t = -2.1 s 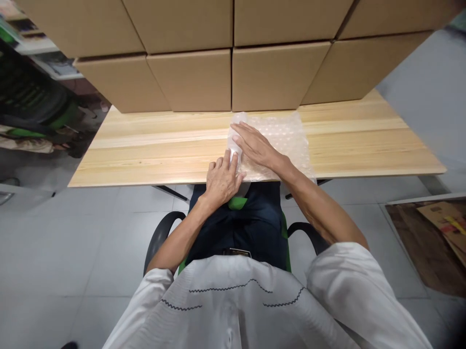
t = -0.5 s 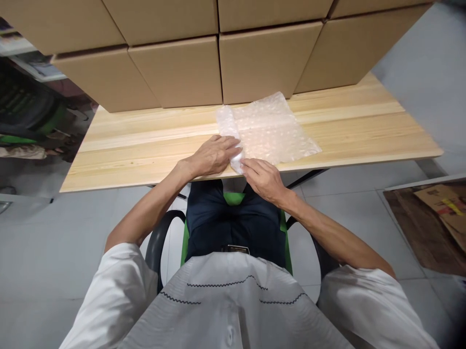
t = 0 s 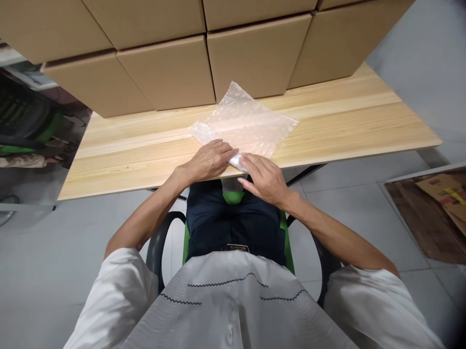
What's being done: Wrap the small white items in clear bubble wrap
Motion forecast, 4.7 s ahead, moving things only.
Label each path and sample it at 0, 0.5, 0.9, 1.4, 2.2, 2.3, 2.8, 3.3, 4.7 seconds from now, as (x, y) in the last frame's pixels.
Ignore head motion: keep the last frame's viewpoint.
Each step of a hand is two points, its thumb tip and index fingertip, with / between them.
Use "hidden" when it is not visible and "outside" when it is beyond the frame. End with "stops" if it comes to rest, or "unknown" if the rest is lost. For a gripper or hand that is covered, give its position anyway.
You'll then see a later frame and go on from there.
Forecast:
small white item: (236, 160) (236, 155) (241, 151) (240, 149) (234, 148) (233, 148) (240, 148) (244, 146) (243, 141)
left hand: (231, 160)/(235, 156) (231, 159)/(236, 148) (234, 146)/(231, 138) (233, 144)/(231, 134) (202, 130)/(198, 123) (196, 125)/(193, 118) (229, 152)/(238, 142) (234, 144)/(229, 149) (236, 145)/(246, 139)
right hand: (242, 176)/(238, 161) (250, 160)/(243, 158) (257, 154)/(250, 142) (248, 153)/(245, 138) (247, 159)/(232, 142) (247, 160)/(231, 142) (245, 157)/(238, 140) (254, 152)/(250, 150) (247, 147)/(244, 139)

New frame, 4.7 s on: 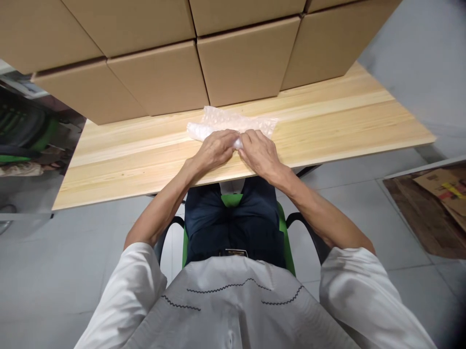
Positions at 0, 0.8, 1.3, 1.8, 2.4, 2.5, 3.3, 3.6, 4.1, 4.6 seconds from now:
clear bubble wrap sheet: (233, 129) (235, 138) (235, 136) (233, 132) (226, 133) (225, 133) (225, 139) (227, 139) stops
left hand: (231, 149)/(241, 142) (235, 130)/(233, 135) (245, 124)/(239, 127) (246, 119)/(241, 116) (226, 146)/(224, 133) (225, 146)/(225, 133) (227, 145)/(226, 132) (226, 146)/(221, 129) (226, 146)/(219, 128) (212, 153)/(209, 136)
right hand: (242, 150)/(239, 142) (244, 138)/(253, 145) (257, 137)/(252, 132) (257, 144)/(254, 142) (228, 153)/(228, 158) (221, 145)/(216, 136) (231, 126)/(229, 118) (234, 120)/(233, 115) (245, 113)/(243, 103) (228, 151)/(216, 137)

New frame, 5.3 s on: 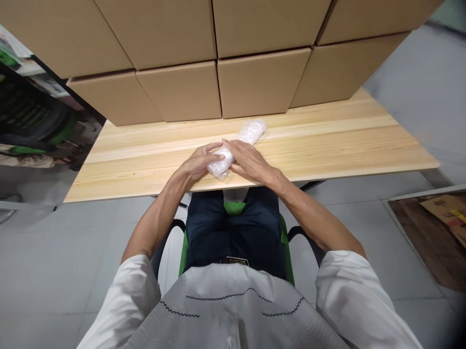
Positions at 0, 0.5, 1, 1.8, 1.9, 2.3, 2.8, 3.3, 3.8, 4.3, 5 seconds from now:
left hand: (226, 159)/(225, 143) (225, 160)/(227, 141) (228, 169)/(228, 142) (231, 153)/(229, 146) (231, 151)/(229, 143) (230, 143)/(221, 140) (227, 148)/(220, 141) (232, 147)/(224, 138) (231, 164)/(226, 135) (229, 155)/(232, 138) (222, 151)/(224, 136)
right hand: (231, 165)/(221, 141) (232, 160)/(226, 138) (237, 156)/(228, 145) (229, 145)/(228, 134) (230, 141)/(229, 135) (229, 139)/(231, 140) (234, 147)/(233, 145) (233, 155)/(229, 146) (239, 147)/(234, 148) (233, 145)/(236, 146) (231, 166)/(226, 168)

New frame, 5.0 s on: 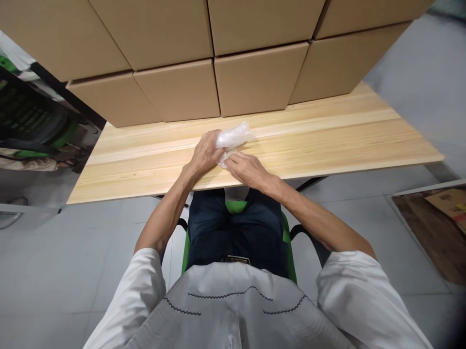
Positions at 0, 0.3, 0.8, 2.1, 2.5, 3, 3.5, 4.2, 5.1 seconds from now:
clear bubble wrap sheet: (233, 140) (231, 138) (233, 140) (231, 147) (230, 146) (227, 144) (226, 140) (223, 141) (229, 133)
left hand: (221, 150)/(223, 135) (223, 148)/(222, 135) (230, 155)/(223, 137) (233, 160)/(224, 137) (233, 157)/(226, 139) (231, 155)/(218, 135) (230, 154)/(211, 134) (227, 155)/(211, 135) (224, 153)/(214, 137)
right hand: (230, 165)/(225, 167) (232, 151)/(234, 160) (229, 151)/(231, 155) (227, 151)/(223, 135) (230, 150)/(228, 136) (226, 146)/(225, 138) (236, 141)/(239, 130) (227, 149)/(225, 135) (270, 158)/(266, 156)

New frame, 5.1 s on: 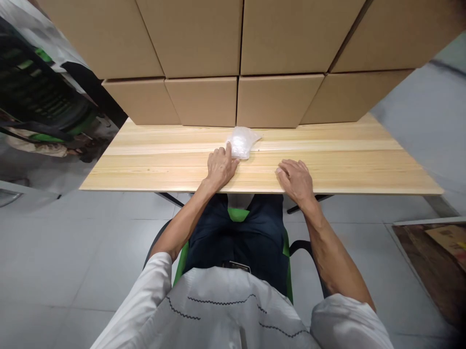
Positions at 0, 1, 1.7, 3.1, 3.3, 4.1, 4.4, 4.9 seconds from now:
left hand: (236, 160)/(228, 144) (226, 165)/(233, 176) (235, 217)/(228, 226) (220, 223)/(220, 221) (221, 223)/(221, 221) (225, 223)/(225, 222) (224, 222)/(225, 221) (239, 216)/(246, 210)
right hand: (279, 170)/(275, 168) (299, 166)/(290, 165) (263, 210)/(260, 212) (262, 209)/(258, 206) (264, 210)/(259, 208) (267, 209)/(266, 208) (266, 209)/(264, 209) (274, 205)/(268, 202)

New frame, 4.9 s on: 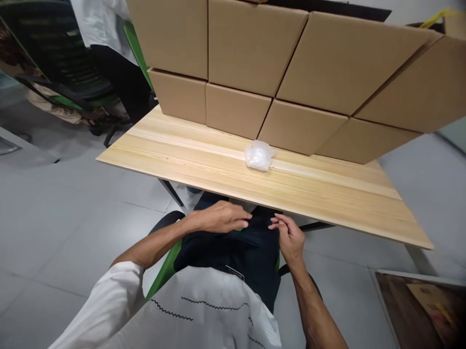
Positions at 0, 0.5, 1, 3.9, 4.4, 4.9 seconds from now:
clear bubble wrap sheet: (259, 156) (261, 154) (263, 157) (274, 152) (264, 169) (268, 169)
small white item: hidden hidden hidden (297, 148) (281, 164) hidden
left hand: (246, 223)/(252, 219) (274, 161)/(267, 143) (251, 165)/(259, 145) (259, 154)/(258, 153) (260, 154)/(258, 158) (257, 153)/(257, 156)
right hand: (280, 221)/(273, 216) (272, 225)/(264, 222) (275, 225)/(267, 222) (285, 150)/(284, 155) (276, 166)/(276, 157) unknown

